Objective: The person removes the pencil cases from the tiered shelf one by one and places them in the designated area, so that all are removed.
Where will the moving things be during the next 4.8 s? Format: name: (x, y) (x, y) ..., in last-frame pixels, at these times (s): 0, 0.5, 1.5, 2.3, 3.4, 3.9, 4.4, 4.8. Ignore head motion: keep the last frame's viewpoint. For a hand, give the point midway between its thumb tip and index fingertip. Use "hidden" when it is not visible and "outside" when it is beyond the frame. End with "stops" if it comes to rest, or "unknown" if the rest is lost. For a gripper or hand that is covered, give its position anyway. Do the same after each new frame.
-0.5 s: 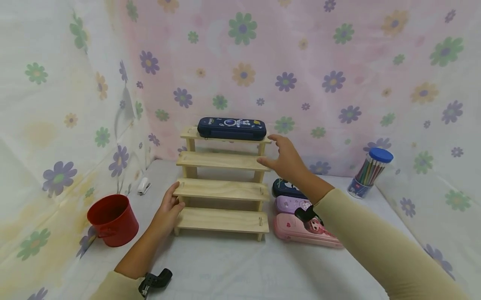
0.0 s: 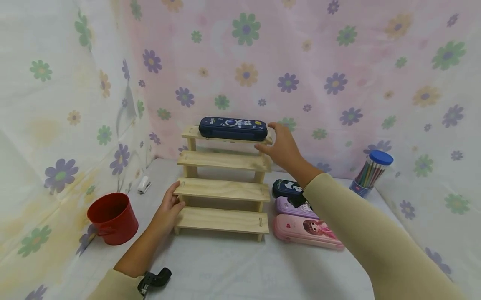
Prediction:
navy astronaut pencil case: (233, 128) (233, 128) (230, 127) (233, 131) (255, 159) (265, 180) (281, 199) (288, 215)
right hand: (266, 134) (260, 125) (251, 125) (254, 130) (277, 160) (289, 183) (303, 203) (312, 218)

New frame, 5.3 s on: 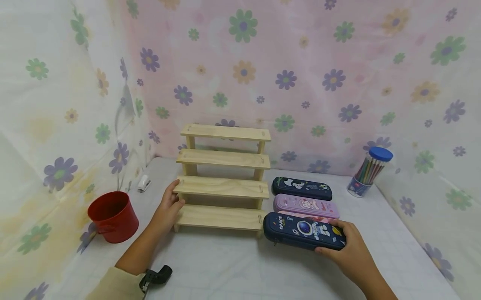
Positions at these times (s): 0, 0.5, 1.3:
navy astronaut pencil case: (304, 232) (311, 245) (312, 251)
right hand: (327, 235) (335, 247) (336, 254)

